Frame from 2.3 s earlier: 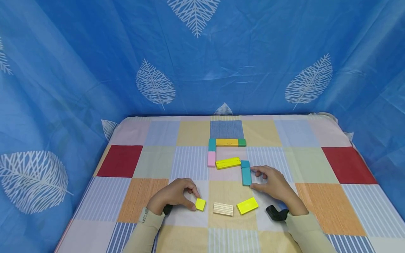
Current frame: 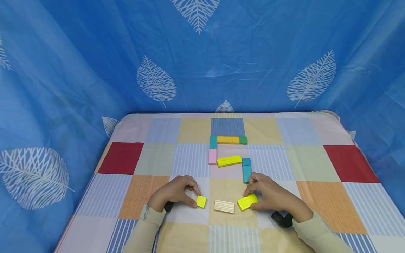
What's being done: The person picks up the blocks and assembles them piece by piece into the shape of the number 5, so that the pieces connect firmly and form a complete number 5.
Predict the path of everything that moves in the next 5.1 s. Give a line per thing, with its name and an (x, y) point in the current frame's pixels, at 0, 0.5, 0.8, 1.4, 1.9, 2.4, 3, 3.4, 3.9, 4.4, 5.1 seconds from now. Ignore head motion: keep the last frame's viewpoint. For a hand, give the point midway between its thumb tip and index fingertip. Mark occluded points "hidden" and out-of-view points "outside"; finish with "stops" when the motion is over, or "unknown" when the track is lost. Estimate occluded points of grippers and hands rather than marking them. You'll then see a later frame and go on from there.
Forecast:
short yellow rectangular block: (248, 202) (245, 196) (243, 194) (243, 191) (242, 190) (242, 190) (238, 193) stops
striped natural wood block: (224, 206) (224, 206) (224, 206) (224, 206) (224, 206) (224, 206) (224, 206) (224, 205) (223, 204) (221, 198) (222, 193)
right hand: (248, 205) (246, 199) (245, 197) (243, 194) (243, 193) (241, 192) (232, 200) (228, 205) (226, 207) (225, 200) (226, 195)

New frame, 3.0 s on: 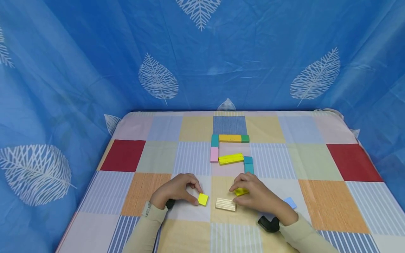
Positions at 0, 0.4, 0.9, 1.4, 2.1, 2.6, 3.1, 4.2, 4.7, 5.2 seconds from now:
striped natural wood block: (226, 204) (226, 204) (225, 202) (223, 196) (223, 192) stops
right hand: (233, 198) (229, 204) (228, 206) (227, 198) (228, 194) (229, 193) (235, 189) (285, 194) (291, 204) (291, 206)

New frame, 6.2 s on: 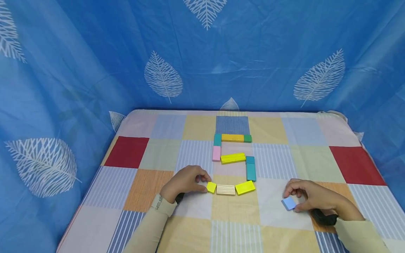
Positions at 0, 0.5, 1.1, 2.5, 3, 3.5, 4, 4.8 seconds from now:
small light blue cube: (289, 203) (286, 201) (275, 190) (243, 175) (235, 172) (227, 170) (221, 170) (215, 170)
right hand: (292, 205) (289, 202) (278, 192) (247, 178) (237, 174) (230, 172) (223, 171) (218, 172)

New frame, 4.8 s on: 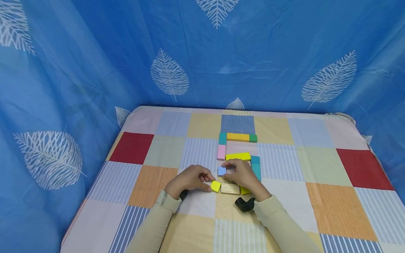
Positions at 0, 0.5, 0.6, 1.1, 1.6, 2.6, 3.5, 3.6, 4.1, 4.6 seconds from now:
small light blue cube: (221, 171) (222, 172) (222, 172) (222, 172) (222, 172) (222, 172) (222, 172) (222, 173) (216, 171) (210, 173)
left hand: (214, 188) (214, 188) (214, 188) (214, 188) (214, 189) (216, 184) (223, 176) (223, 176) (216, 172) (211, 174)
right hand: (224, 173) (228, 170) (230, 170) (245, 170) (258, 178) (259, 188) stops

